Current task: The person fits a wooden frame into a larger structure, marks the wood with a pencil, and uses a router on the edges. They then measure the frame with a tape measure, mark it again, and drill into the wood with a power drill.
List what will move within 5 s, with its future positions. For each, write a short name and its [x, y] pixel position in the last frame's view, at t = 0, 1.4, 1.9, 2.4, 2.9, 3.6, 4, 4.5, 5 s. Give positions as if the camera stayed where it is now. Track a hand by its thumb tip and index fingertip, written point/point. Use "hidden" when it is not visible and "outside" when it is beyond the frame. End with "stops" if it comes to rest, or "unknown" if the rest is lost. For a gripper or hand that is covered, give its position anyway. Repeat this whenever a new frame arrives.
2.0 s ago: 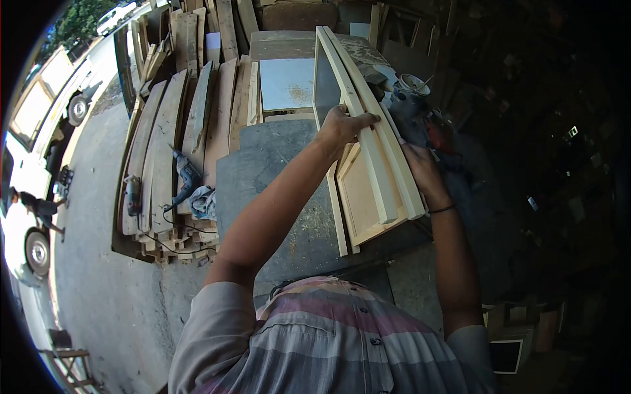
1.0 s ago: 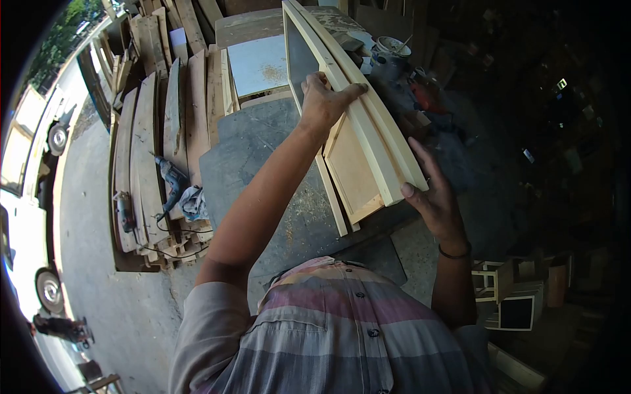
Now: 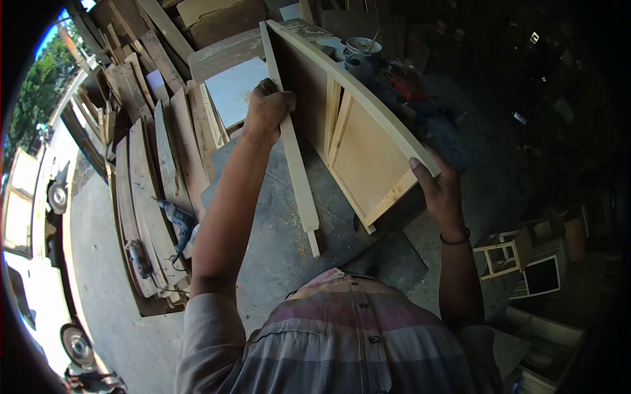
small wood-framed panel: [370, 163] [479, 106] [412, 42] [371, 34] [367, 43] [366, 49] stops
blue and white tape measure: hidden [367, 185] [367, 185] [367, 185] [367, 185] [367, 185] [367, 185] [367, 182] [370, 236]
left hand: [293, 100]/[290, 89] [213, 168]/[167, 122] [329, 297]/[240, 248] [264, 362]/[249, 358] [274, 337]/[264, 337] [299, 296]/[296, 296] [364, 207]/[357, 207] [382, 183]/[371, 171] [371, 235]/[362, 227]
right hand: [414, 161]/[413, 147] [522, 138]/[523, 135] [436, 65]/[433, 61] [385, 54]/[387, 49] [380, 62]/[381, 57] [418, 75]/[413, 76] [392, 175]/[388, 167] [392, 135]/[390, 128] [341, 119]/[342, 114]

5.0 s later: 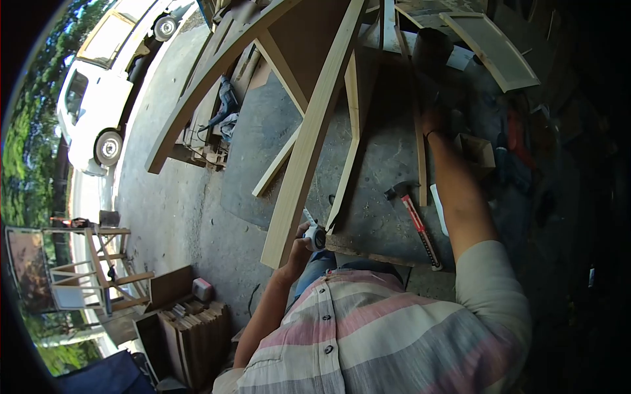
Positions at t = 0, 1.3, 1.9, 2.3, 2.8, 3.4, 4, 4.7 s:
blue and white tape measure: [314, 236] [326, 194] [344, 201] [350, 198] stops
blue pencil: hidden [398, 219] [375, 231] [363, 237] [364, 253] [364, 248] [364, 245] [359, 245]
left hand: [306, 237]/[311, 223] [323, 199]/[324, 196] [338, 213]/[353, 204] [346, 208]/[363, 198] stops
right hand: [417, 105]/[424, 101] [385, 225]/[392, 216] [341, 241]/[345, 244] [347, 237]/[347, 244] [370, 246]/[360, 239] [344, 231]/[350, 231] [345, 229]/[350, 230] [341, 227]/[345, 228]

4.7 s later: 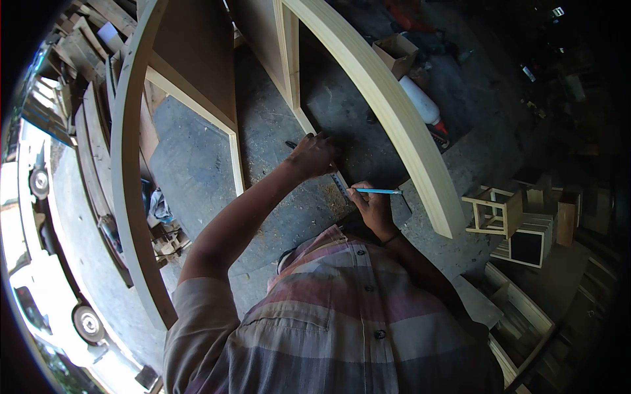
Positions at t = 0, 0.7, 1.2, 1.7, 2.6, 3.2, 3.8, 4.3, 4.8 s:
blue and white tape measure: [328, 164] [289, 187] [264, 178] stops
blue pencil: [376, 191] [371, 156] [355, 147] stops
orange power drill: [406, 14] [406, 14] [406, 14] [406, 14] [398, 15] [484, 45] [497, 211] [421, 222] [386, 219]
left hand: [333, 170]/[340, 153] [303, 184]/[289, 183] [281, 178]/[262, 164] [287, 215]/[264, 205] [309, 224]/[286, 220] [330, 200]/[325, 193] [332, 189]/[338, 155] [333, 192]/[338, 152] unknown
right hand: [350, 191]/[352, 190] [366, 174]/[372, 180] [399, 132]/[406, 137] [435, 46]/[439, 45] [404, 25]/[396, 6] [482, 52]/[480, 33] [501, 207]/[502, 193] [435, 243]/[439, 220] [394, 239]/[405, 211]

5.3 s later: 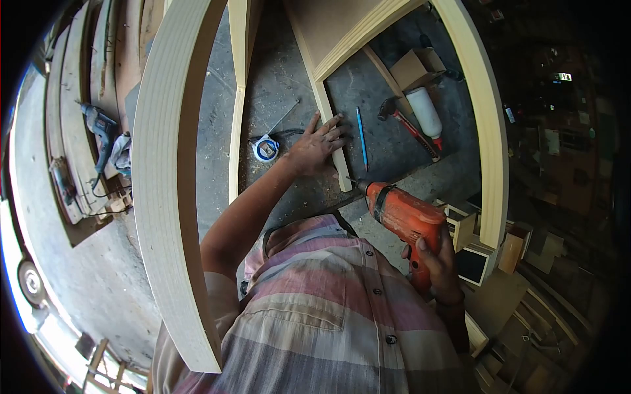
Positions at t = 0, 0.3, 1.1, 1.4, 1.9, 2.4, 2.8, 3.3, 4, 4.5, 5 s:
orange power drill: [405, 215] [404, 213] [405, 209] [406, 197] [398, 192] [393, 194] [389, 194] [387, 192] [382, 190] [435, 216] [520, 192]
left hand: [332, 176]/[348, 140] [332, 176]/[346, 140] [332, 176]/[346, 140] [332, 175]/[345, 141] [332, 176]/[345, 141] [331, 175]/[344, 142] [330, 174]/[344, 141] [332, 175]/[343, 142] [335, 168]/[344, 142] [336, 172]/[350, 138] [289, 152]/[281, 120]
right hand: [419, 238]/[421, 214] [419, 238]/[421, 212] [415, 232]/[420, 203] [414, 223]/[420, 190] [405, 221]/[413, 188] [401, 221]/[409, 191] [397, 220]/[406, 191] [394, 217]/[403, 190] [390, 213]/[396, 188] [439, 239]/[445, 211] [515, 208]/[523, 184]

